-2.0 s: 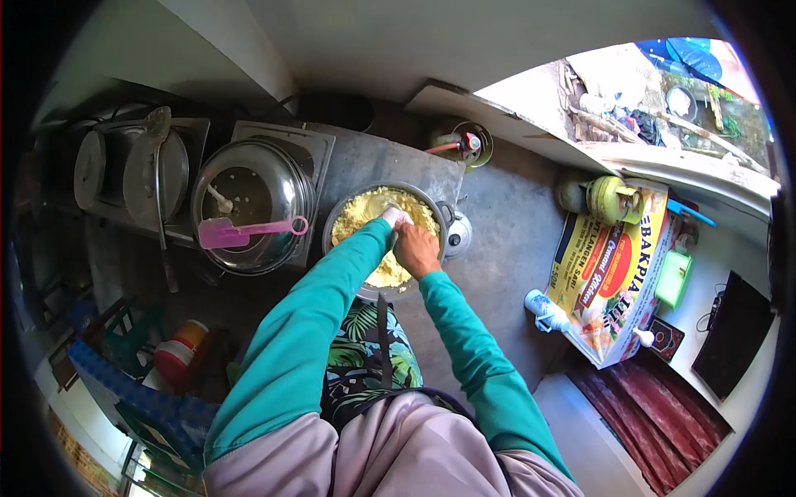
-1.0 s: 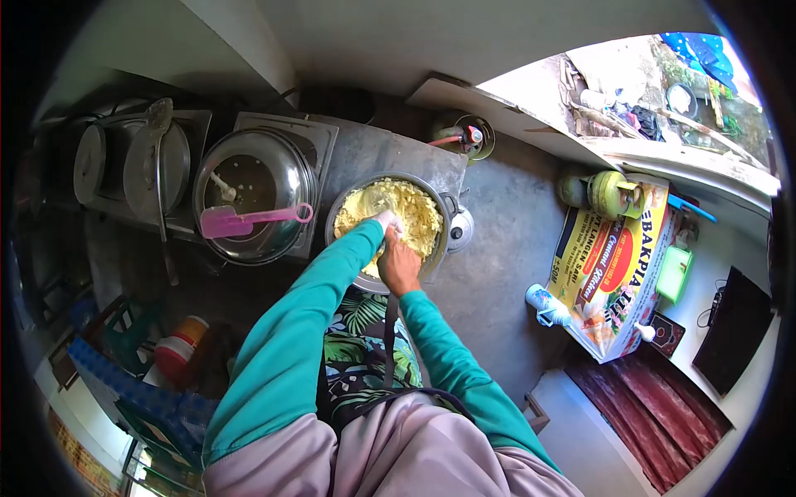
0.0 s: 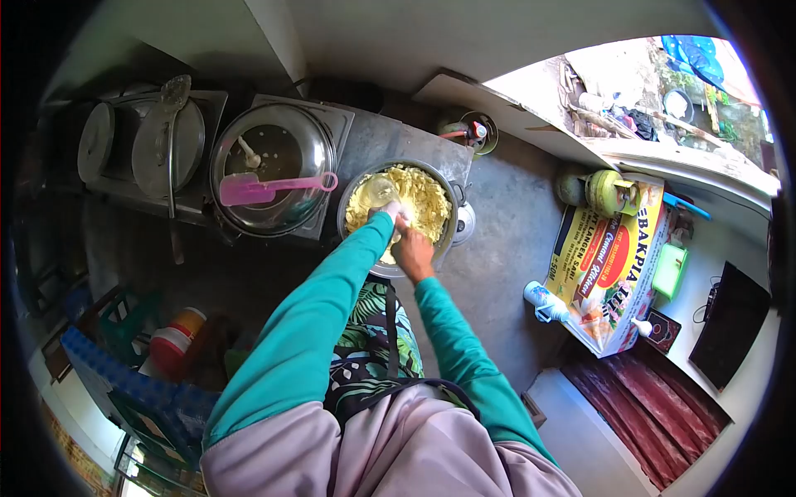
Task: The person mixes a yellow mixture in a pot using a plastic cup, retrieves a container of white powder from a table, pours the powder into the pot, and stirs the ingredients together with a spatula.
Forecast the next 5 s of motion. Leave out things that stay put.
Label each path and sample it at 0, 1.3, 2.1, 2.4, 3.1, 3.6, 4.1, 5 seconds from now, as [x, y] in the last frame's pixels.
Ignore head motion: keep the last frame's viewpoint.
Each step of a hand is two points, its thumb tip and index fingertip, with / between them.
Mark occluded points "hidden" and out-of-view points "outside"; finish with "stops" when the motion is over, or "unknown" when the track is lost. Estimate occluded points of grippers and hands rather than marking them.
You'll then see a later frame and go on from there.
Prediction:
clear plastic cup: [382, 194] [370, 198] [367, 211] [368, 219] [366, 226] [376, 252] [375, 245] [362, 227]
left hand: [406, 206]/[404, 214] [395, 214]/[394, 219] [390, 219]/[394, 229] [397, 237]/[393, 241] [394, 235]/[393, 241] [394, 248]/[404, 253] [406, 253]/[410, 262] [385, 222]/[398, 225]
right hand: [401, 237]/[399, 218] [384, 226]/[385, 221] [380, 236]/[381, 235] [387, 267]/[388, 245] [378, 258]/[379, 250] [390, 278]/[395, 277] [403, 284]/[399, 265] [391, 252]/[381, 240]

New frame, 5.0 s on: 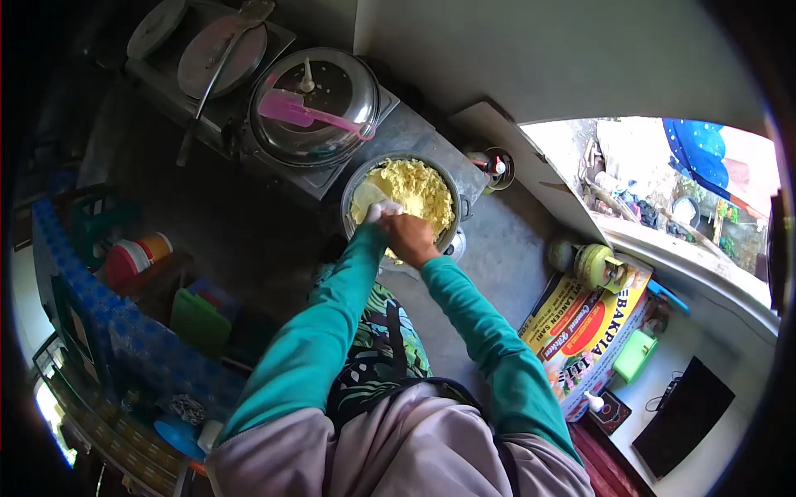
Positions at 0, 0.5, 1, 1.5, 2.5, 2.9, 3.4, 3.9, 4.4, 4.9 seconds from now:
clear plastic cup: [371, 199] [368, 206] [371, 214] [386, 238] [376, 227] [371, 212] [388, 218] [424, 228] [414, 227] [425, 208]
left hand: [392, 205]/[403, 212] [392, 212]/[402, 219] [398, 226]/[405, 236] [415, 234]/[422, 246] [398, 224]/[409, 228] [393, 224]/[396, 231] [412, 214]/[416, 224] [439, 236]/[447, 244] [431, 245]/[432, 254] [443, 233]/[441, 236]
right hand: [391, 229]/[385, 216] [399, 246]/[388, 224] [394, 263]/[390, 235] [414, 271]/[406, 252] [410, 254]/[396, 239] [381, 262]/[383, 236] [403, 243]/[404, 238] [444, 268]/[440, 257] [415, 273]/[421, 257] [438, 243]/[437, 230]

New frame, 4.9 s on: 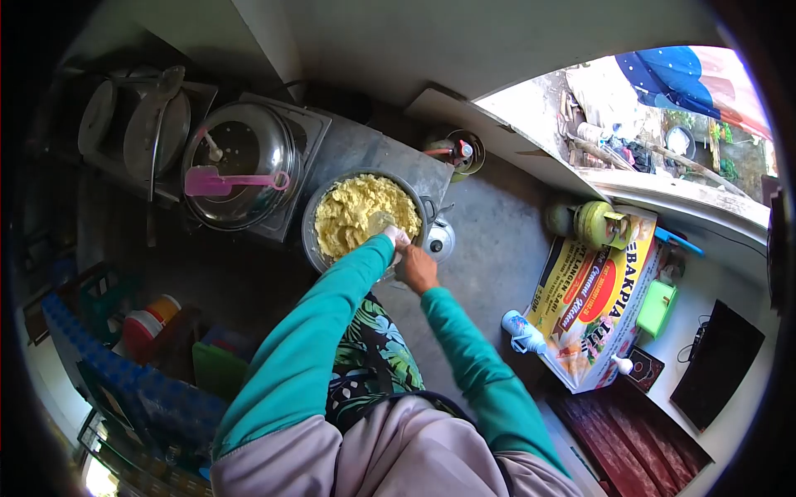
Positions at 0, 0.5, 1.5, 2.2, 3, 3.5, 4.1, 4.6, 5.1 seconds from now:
clear plastic cup: [383, 224] [369, 218] [352, 220] [335, 229] [365, 233] [359, 247] [338, 237] [337, 259] [347, 257]
left hand: [411, 242]/[411, 245] [402, 225]/[406, 231] [382, 225]/[382, 233] [363, 233]/[365, 240] [395, 248]/[394, 255] [387, 254]/[389, 260] [363, 240]/[368, 248] [359, 259]/[369, 263] [376, 262]/[379, 267]
right hand: [400, 259]/[397, 245] [398, 255]/[397, 247] [370, 256]/[368, 241] [349, 275]/[350, 249] [372, 293]/[382, 262] [372, 286]/[373, 269] [354, 267]/[352, 259] [365, 293]/[358, 284] [382, 295]/[374, 282]

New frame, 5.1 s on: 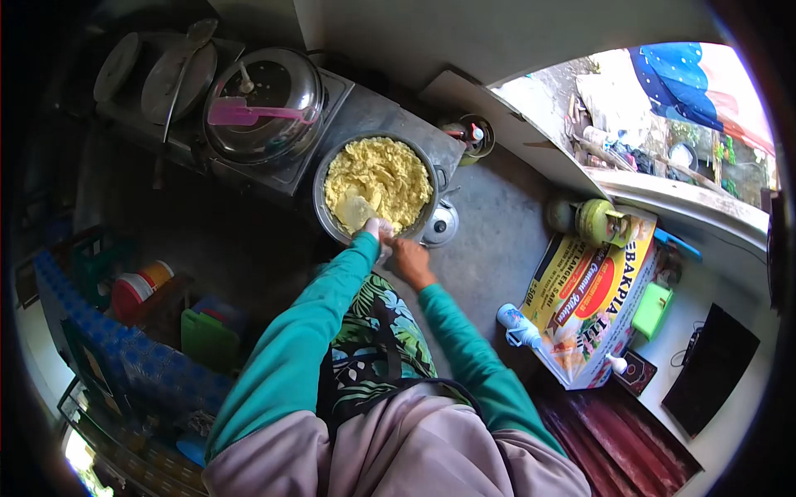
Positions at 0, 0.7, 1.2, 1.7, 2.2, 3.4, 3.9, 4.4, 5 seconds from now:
clear plastic cup: [358, 214] [379, 221] [367, 218] [406, 217] [417, 225] [428, 194] [418, 204] [415, 204] [425, 185]
left hand: [386, 225]/[388, 229] [405, 226]/[412, 234] [377, 238]/[376, 246] [415, 239]/[415, 243] [418, 249]/[416, 253] [429, 223]/[427, 228] [402, 230]/[398, 231] [417, 220]/[416, 223] [436, 205]/[434, 213]
right hand: [392, 251]/[384, 238] [407, 260]/[402, 249] [360, 261]/[369, 241] [417, 249]/[417, 244] [419, 274]/[424, 257] [437, 220]/[434, 222] [417, 249]/[427, 236] [419, 234]/[418, 230] [438, 209]/[435, 211]

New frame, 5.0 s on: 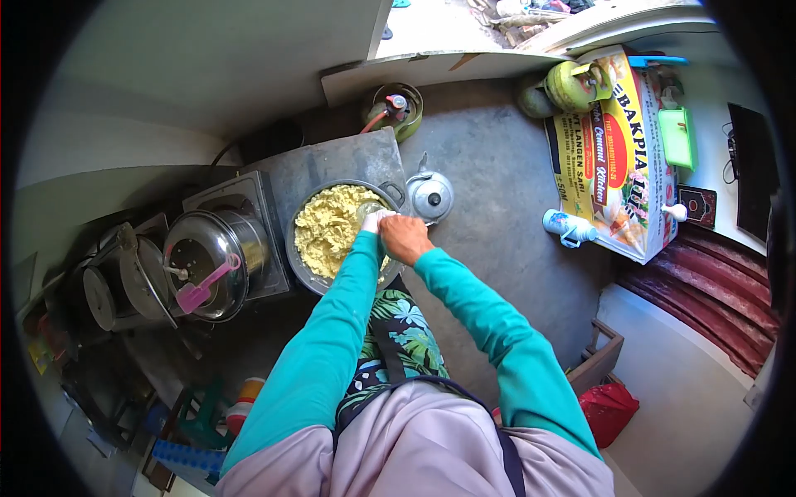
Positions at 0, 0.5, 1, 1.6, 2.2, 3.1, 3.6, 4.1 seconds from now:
clear plastic cup: [369, 212] [375, 227] [363, 208] [371, 219] [365, 212] [356, 209] [326, 210] [350, 209]
left hand: [396, 215]/[400, 222] [391, 246]/[391, 251] [393, 212]/[397, 217] [395, 225]/[396, 230] [393, 230]/[394, 238] [387, 226]/[388, 230] [352, 200]/[361, 204] [384, 225]/[382, 230]
right hand: [389, 233]/[391, 233] [391, 283]/[394, 255] [382, 224]/[387, 227] [399, 258]/[394, 241] [391, 255]/[385, 232] [381, 250]/[374, 231] [360, 231]/[354, 223] [383, 249]/[372, 226]

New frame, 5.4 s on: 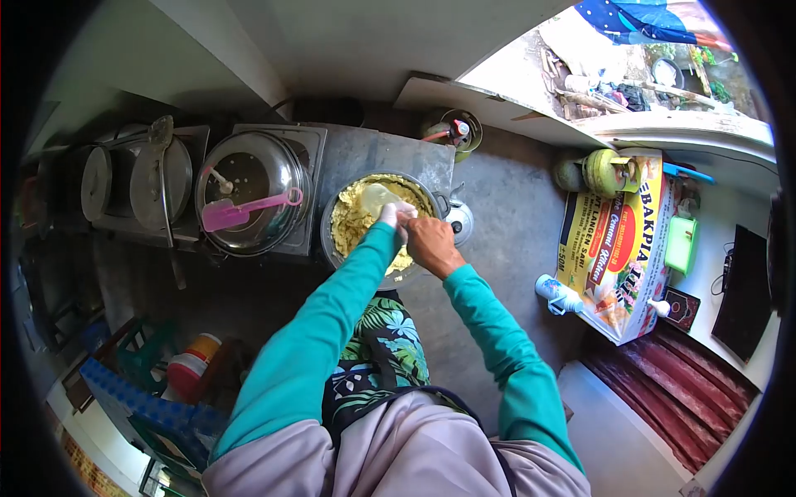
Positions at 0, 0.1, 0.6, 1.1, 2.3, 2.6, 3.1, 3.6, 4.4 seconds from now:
clear plastic cup: [378, 200] [363, 196] [380, 200] [351, 197] [359, 204] [354, 214] [349, 208] [342, 236] [344, 249]
left hand: [404, 202]/[408, 208] [387, 198]/[392, 204] [400, 224]/[399, 229] [376, 205]/[381, 209] [389, 218]/[388, 226] [382, 219]/[387, 225] [378, 223]/[382, 228] [366, 229]/[374, 235] [368, 247]/[376, 253]
right hand: [408, 230]/[402, 217] [393, 223]/[391, 216] [397, 247]/[397, 222] [370, 223]/[373, 221] [373, 246]/[376, 224] [381, 251]/[378, 239] [363, 241]/[364, 234] [359, 258]/[362, 256] [367, 275]/[367, 267]

